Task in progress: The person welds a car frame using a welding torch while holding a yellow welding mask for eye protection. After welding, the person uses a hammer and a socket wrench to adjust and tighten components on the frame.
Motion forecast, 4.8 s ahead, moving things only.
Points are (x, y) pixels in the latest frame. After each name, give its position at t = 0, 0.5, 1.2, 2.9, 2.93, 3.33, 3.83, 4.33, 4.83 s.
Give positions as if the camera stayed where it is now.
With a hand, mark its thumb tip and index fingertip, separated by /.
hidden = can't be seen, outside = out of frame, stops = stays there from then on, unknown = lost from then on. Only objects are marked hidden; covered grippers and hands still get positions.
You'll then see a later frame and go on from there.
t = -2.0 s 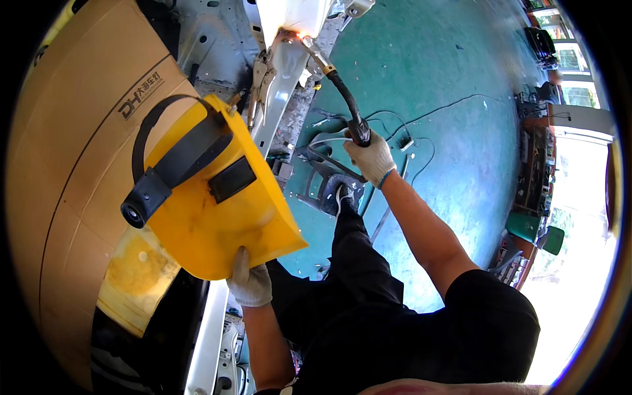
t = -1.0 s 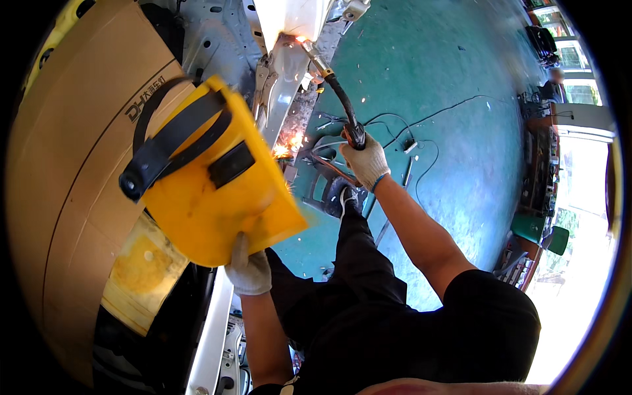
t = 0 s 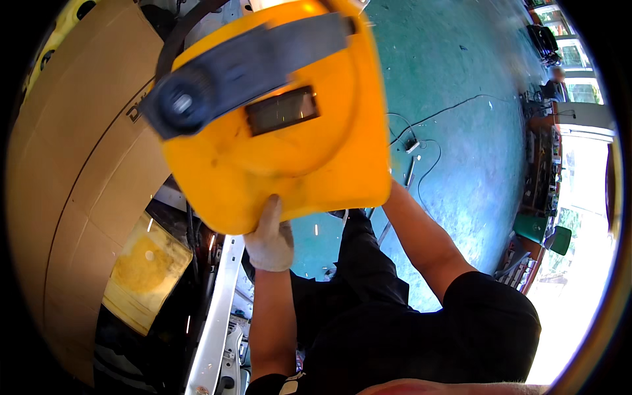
yellow welding mask: (279, 123) (206, 199) (288, 120) (215, 203) (216, 202) (265, 149) (287, 130) (227, 208) (296, 148)
welding torch: (345, 97) (344, 97) hidden (342, 99) (342, 99) (359, 129) (355, 113) (350, 97) (350, 97)
left hand: (282, 206)/(260, 187) (237, 242)/(228, 224) (282, 202)/(266, 181) (238, 252)/(237, 235) (239, 251)/(238, 234) (268, 221)/(260, 200) (276, 209)/(268, 190) (252, 251)/(247, 237) (289, 219)/(276, 201)

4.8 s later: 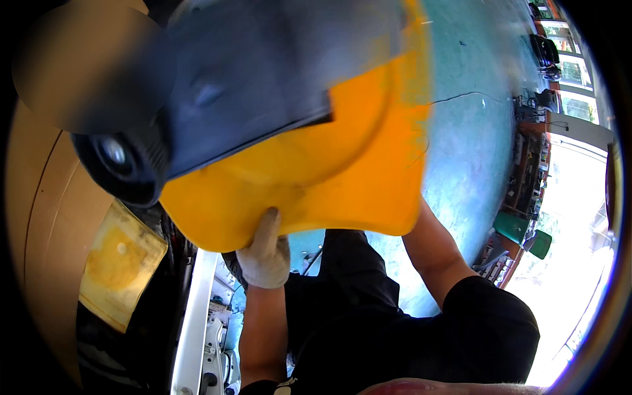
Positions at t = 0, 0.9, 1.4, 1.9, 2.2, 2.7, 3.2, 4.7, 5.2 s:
yellow welding mask: (286, 133) (217, 202) (228, 190) (233, 185) (229, 184) (288, 115) (256, 140) (295, 126) (223, 180)
welding torch: (352, 77) (351, 77) (355, 79) (352, 76) (351, 77) (351, 84) (351, 90) hidden (353, 77)
left hand: (274, 218)/(260, 197) (232, 256)/(228, 239) (252, 251)/(238, 231) (249, 246)/(242, 227) (243, 246)/(237, 227) (267, 202)/(259, 182) (266, 223)/(257, 214) (262, 218)/(258, 189) (224, 250)/(230, 221)

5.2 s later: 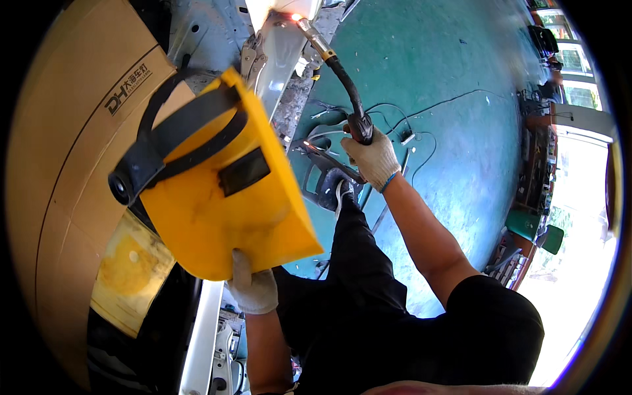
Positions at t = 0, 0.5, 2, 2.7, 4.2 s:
yellow welding mask: (229, 188) (223, 189) (311, 120) (198, 196) (205, 171)
left hand: (230, 253)/(237, 227) (229, 253)/(230, 226) (273, 201)/(270, 177) (216, 254)/(218, 228) (222, 243)/(214, 212)
right hand: (345, 142)/(347, 133) (346, 141)/(351, 136) (368, 135)/(360, 131) (348, 141)/(350, 135) (350, 140)/(353, 137)

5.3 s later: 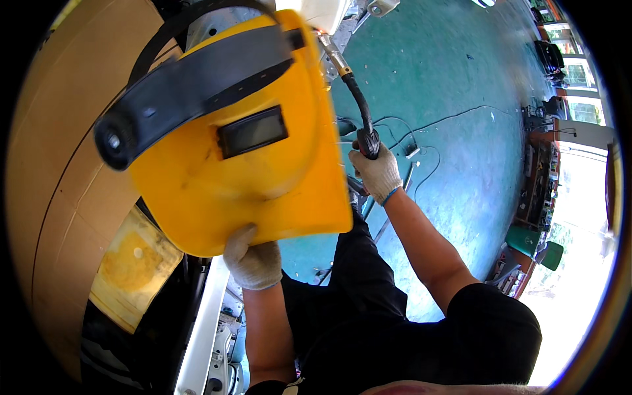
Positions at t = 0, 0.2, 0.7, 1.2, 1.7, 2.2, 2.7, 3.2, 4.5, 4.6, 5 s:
yellow welding mask: (245, 148) (291, 132) (243, 147) (236, 151) (280, 131) (212, 175) (304, 127) (208, 176) (226, 171) (227, 169) (266, 137)
left hand: (251, 227)/(238, 194) (281, 217)/(262, 179) (246, 234)/(231, 196) (241, 239)/(226, 202) (263, 225)/(248, 184) (227, 249)/(214, 217) (285, 215)/(268, 173) (224, 250)/(212, 218) (235, 247)/(222, 215) (235, 246)/(223, 215) (259, 226)/(245, 190)

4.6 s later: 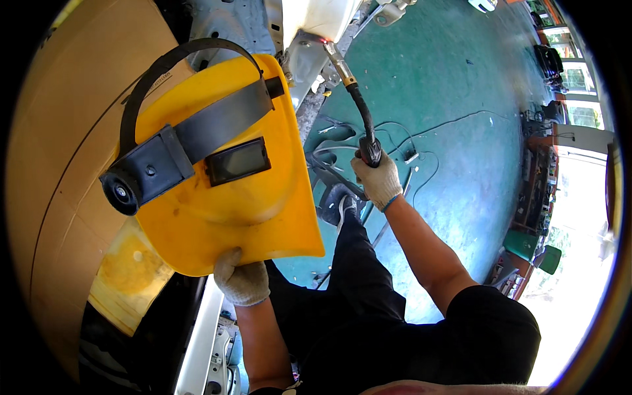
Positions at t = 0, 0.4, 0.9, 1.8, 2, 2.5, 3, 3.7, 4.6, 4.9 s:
yellow welding mask: (229, 176) (269, 145) (295, 136) (217, 189) (219, 187) (228, 178) (300, 136) (210, 193) (271, 151) (231, 203)
left hand: (237, 253)/(225, 221) (261, 234)/(247, 198) (278, 223)/(258, 183) (231, 258)/(220, 229) (233, 258)/(222, 227) (235, 254)/(224, 223) (280, 228)/(263, 189) (229, 262)/(219, 234) (264, 237)/(254, 203) (241, 270)/(233, 243)

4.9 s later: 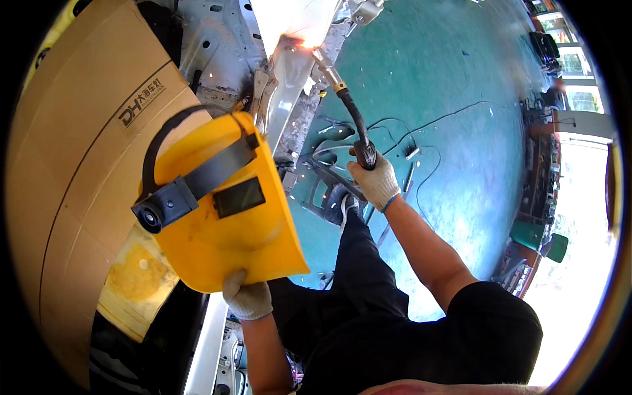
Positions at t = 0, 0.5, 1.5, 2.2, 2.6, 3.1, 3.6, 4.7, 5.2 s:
yellow welding mask: (229, 209) (240, 214) (249, 200) (283, 150) (230, 217) (242, 209) (241, 209) (311, 178) (287, 164)
welding torch: (354, 113) (360, 106) (371, 103) (374, 105) (375, 105) (374, 101) (379, 102) hidden (389, 137)
left hand: (242, 273)/(234, 247) (249, 273)/(242, 249) (255, 269)/(245, 243) (271, 237)/(256, 201) (248, 275)/(236, 249) (257, 270)/(244, 246) (256, 269)/(245, 246) (292, 233)/(275, 200) (289, 243)/(273, 212)
right hand: (351, 164)/(352, 157) (357, 159)/(359, 150) (360, 158)/(361, 151) (355, 158)/(357, 149) (371, 157)/(370, 148) (372, 152)/(371, 144) (376, 154)/(375, 144) (374, 145)/(371, 137) (373, 151)/(368, 140)

